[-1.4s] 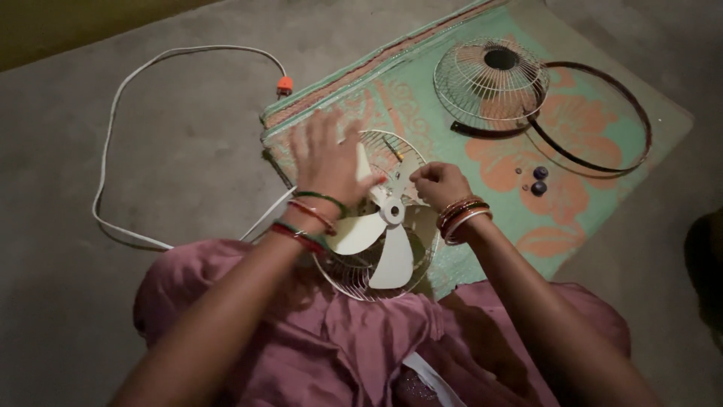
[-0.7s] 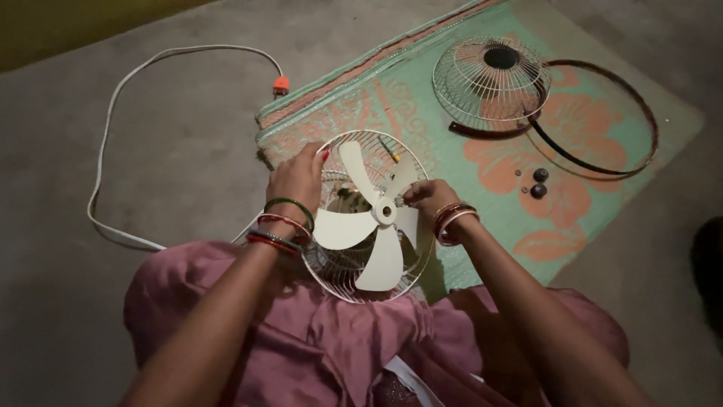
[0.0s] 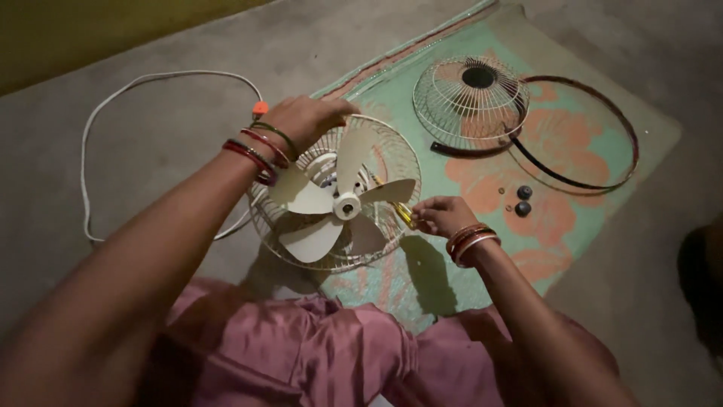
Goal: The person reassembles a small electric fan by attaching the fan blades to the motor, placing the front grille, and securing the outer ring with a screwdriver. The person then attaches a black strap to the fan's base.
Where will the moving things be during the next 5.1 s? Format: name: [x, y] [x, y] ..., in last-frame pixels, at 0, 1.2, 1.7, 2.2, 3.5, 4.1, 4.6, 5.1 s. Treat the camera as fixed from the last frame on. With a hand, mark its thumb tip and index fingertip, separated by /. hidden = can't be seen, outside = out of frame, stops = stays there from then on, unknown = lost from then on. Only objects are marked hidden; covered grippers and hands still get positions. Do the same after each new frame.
yellow-handled screwdriver: [396, 206] [394, 205] [435, 201] [434, 213] stops
left hand: [342, 123]/[352, 113] [343, 106]/[346, 99] [323, 176]/[312, 140] [307, 187]/[293, 150] [272, 184]/[265, 149] [357, 144]/[366, 115] [446, 128]/[447, 105] [437, 100]/[418, 111]
right hand: [422, 211]/[416, 211] [398, 218]/[409, 217] [438, 227]/[446, 224] [426, 182]/[428, 172] [350, 184]/[364, 179] [440, 168]/[442, 162] [506, 148]/[502, 151] [530, 123]/[525, 124]

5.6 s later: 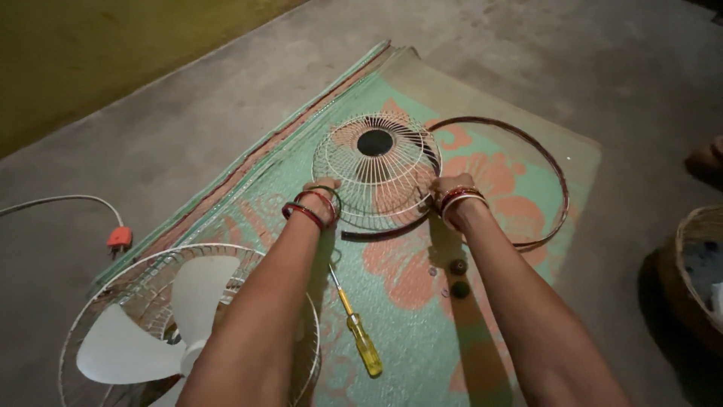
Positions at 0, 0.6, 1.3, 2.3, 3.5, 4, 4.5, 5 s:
white wire front grille with dark center cap: [376, 170] [381, 140] [379, 157] [213, 346] [225, 343] [224, 344] [221, 347] [212, 345]
left hand: [339, 181]/[335, 187] [339, 175]/[334, 183] [300, 158]/[282, 146] outside/[62, 392] outside/[103, 391] outside/[96, 393] outside/[87, 388] outside/[106, 371]
right hand: [435, 182]/[437, 194] [442, 137]/[433, 133] [485, 189]/[479, 179] [362, 312]/[345, 302] [333, 311]/[324, 312] [334, 298]/[321, 321] [327, 311]/[323, 330] [310, 319]/[307, 324]

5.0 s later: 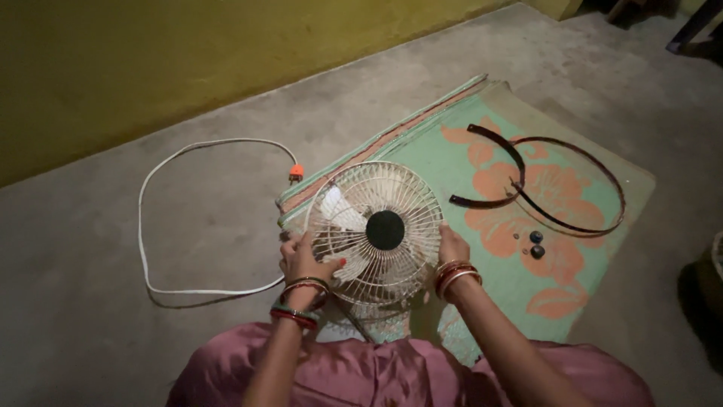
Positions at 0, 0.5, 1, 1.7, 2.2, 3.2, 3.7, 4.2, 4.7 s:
white wire front grille with dark center cap: [375, 232] [377, 232] [368, 227] [369, 217] stops
left hand: [342, 265]/[308, 233] [337, 257]/[321, 238] [321, 258]/[309, 239] [321, 241]/[297, 225] [328, 245]/[299, 223] [328, 245]/[299, 221] [329, 247]/[298, 221] [332, 247]/[299, 221] [325, 246]/[298, 223]
right hand: [446, 224]/[434, 234] [444, 220]/[438, 234] [431, 195]/[430, 203] [428, 187]/[429, 194] [426, 182]/[428, 191] [425, 187]/[427, 189] [419, 190]/[427, 188] [417, 188]/[426, 186] [420, 190]/[431, 189]

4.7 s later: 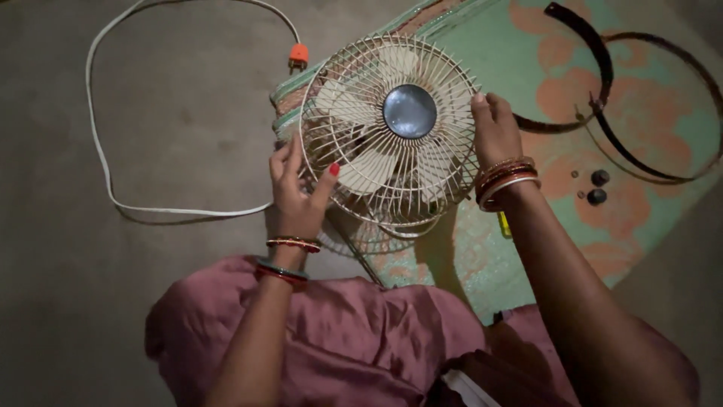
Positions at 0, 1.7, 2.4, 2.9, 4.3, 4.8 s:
left hand: [335, 170]/[298, 132] [310, 105]/[314, 82] [307, 99]/[313, 74] [307, 101]/[314, 76] [296, 112]/[297, 89] [296, 114]/[296, 97]

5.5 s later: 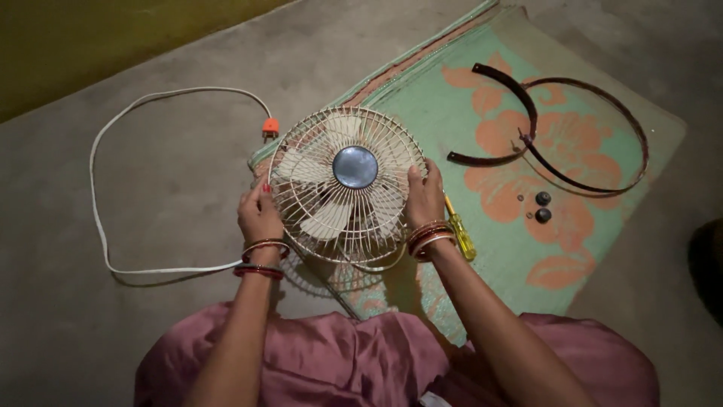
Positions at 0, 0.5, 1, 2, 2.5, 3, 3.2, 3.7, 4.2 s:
thin dark outer ring: [584, 136] [584, 136] [584, 136] [584, 136] [586, 133] [578, 136] [581, 130] [656, 33] [589, 2]
left hand: [265, 191]/[265, 175] [265, 192]/[265, 175] [255, 189]/[257, 173] [540, 145]/[549, 138] [518, 146]/[528, 135] [522, 143]/[524, 140] [528, 142]/[527, 139] [614, 61]/[611, 56] [596, 29]/[592, 34]
right hand: [416, 167]/[430, 159] [417, 166]/[431, 159] [431, 165]/[446, 157] [586, 168]/[576, 164] [554, 161]/[549, 157] [551, 162]/[546, 159] [547, 162]/[542, 159] [546, 166]/[541, 162] [596, 165]/[577, 161]

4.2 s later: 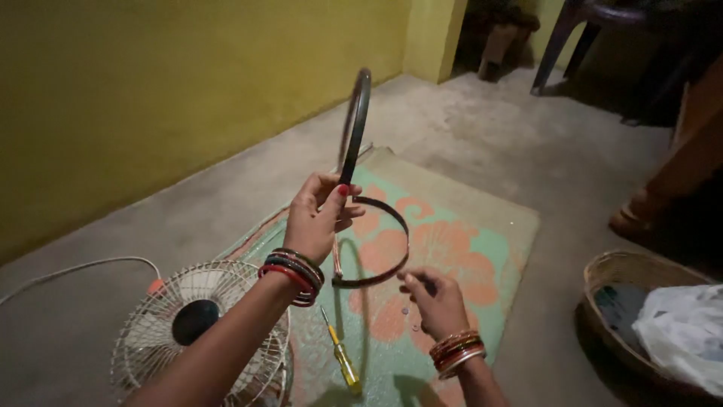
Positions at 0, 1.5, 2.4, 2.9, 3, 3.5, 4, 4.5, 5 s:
thin dark outer ring: [352, 164] outside [134, 292] [197, 326] [202, 329] [229, 348] [238, 352] stops
left hand: [340, 189]/[345, 190] [53, 319]/outside outside [15, 380]/[25, 360] [23, 376]/[32, 357] [85, 392]/[88, 375] [116, 401]/[113, 386] outside/[113, 397] outside/[120, 396]
right hand: [410, 276]/[402, 274] outside [273, 222]/[263, 231] [311, 270]/[300, 279] [313, 277]/[303, 286] [318, 299]/[308, 306] [320, 315]/[312, 320] [325, 327]/[314, 332] [321, 340]/[311, 343]

